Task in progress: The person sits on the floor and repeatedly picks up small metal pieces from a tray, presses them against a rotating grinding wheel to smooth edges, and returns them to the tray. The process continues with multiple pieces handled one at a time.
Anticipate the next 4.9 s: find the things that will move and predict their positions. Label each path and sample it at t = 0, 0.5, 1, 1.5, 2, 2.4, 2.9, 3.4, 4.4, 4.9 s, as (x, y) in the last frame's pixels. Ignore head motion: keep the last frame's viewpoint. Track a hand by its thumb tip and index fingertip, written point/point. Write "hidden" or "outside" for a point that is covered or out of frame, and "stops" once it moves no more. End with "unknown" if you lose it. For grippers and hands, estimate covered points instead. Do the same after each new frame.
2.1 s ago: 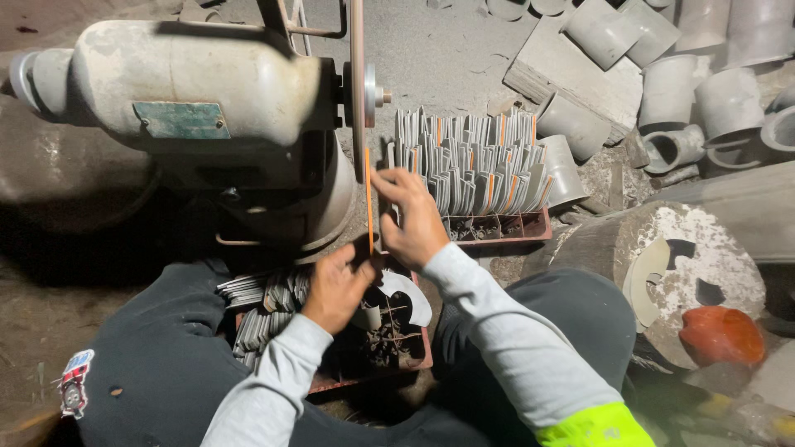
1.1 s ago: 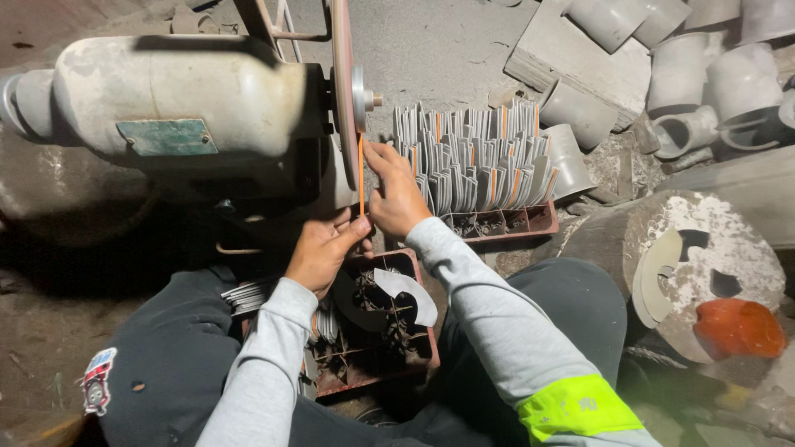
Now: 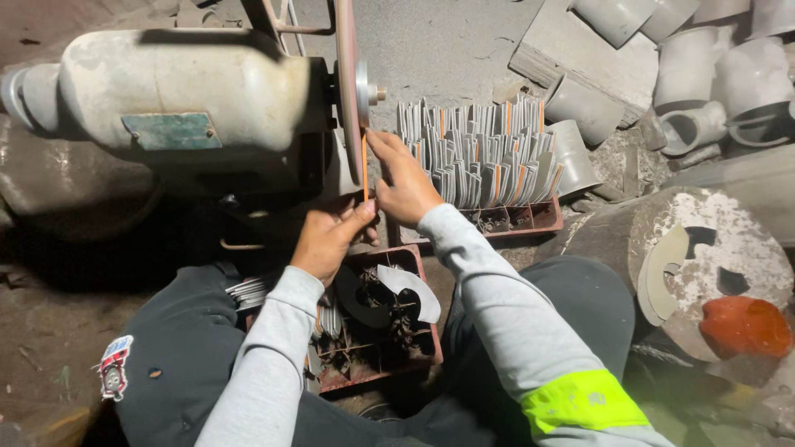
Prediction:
curved orange flat piece: (365, 171) (380, 214) (402, 251) (371, 187) (365, 193) (362, 231) (363, 188) (396, 232) (363, 201) (374, 188)
left hand: (371, 210)/(377, 208) (387, 270)/(389, 252) (413, 313)/(370, 227) (392, 240)/(383, 200) (384, 249)/(380, 207) (382, 292)/(336, 224) (380, 236)/(364, 198) (383, 275)/(363, 227) (373, 270)/(375, 248) (376, 247)/(369, 216)
right hand: (383, 181)/(369, 132) (396, 250)/(379, 206) (420, 220)/(415, 196) (394, 184)/(374, 150) (393, 197)/(367, 154) (414, 235)/(395, 217) (388, 190)/(365, 149) (405, 202)/(411, 201) (390, 215)/(366, 182) (394, 204)/(374, 175)

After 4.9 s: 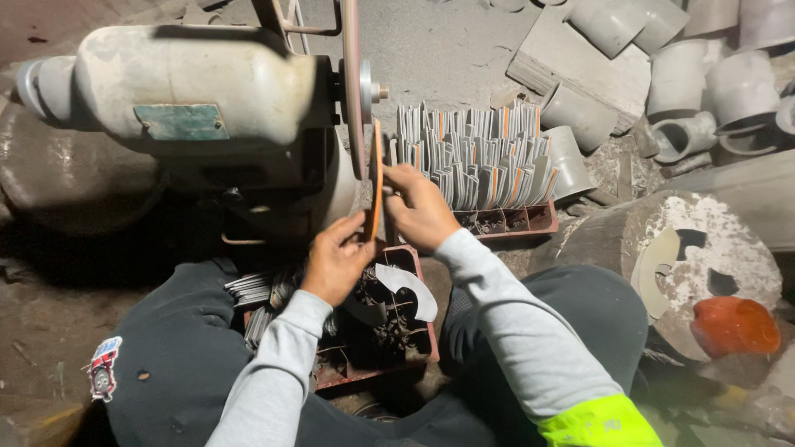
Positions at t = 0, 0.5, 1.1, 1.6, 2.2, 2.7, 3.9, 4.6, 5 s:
curved orange flat piece: (376, 184) (367, 170) (382, 205) (366, 166) (387, 240) (385, 214) (372, 204) (367, 195) (370, 211)
left hand: (377, 242)/(370, 212) (370, 221)/(369, 195) (368, 267)/(360, 227) (370, 205)/(366, 192) (405, 297)/(393, 267) (394, 269)/(365, 210) (384, 258)/(365, 208) (381, 247)/(369, 209) (381, 269)/(351, 214)
right hand: (396, 199)/(376, 171) (384, 180)/(373, 141) (402, 219)/(381, 192) (384, 165)/(371, 128) (405, 280)/(384, 234) (404, 202)/(397, 183) (400, 216)/(376, 185) (388, 206)/(370, 169) (410, 221)/(387, 203)

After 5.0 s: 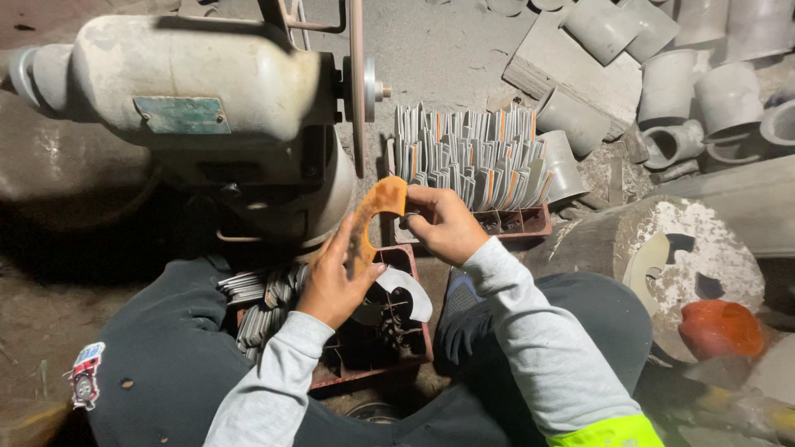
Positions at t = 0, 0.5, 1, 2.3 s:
curved orange flat piece: (369, 211) (367, 208) (381, 239) (381, 224)
left hand: (379, 269)/(349, 214) (380, 261)/(360, 215) (348, 273)/(368, 216) (381, 286)/(375, 256)
right hand: (409, 222)/(387, 203) (397, 210)/(374, 184) (405, 234)/(390, 226) (403, 236)/(384, 208)

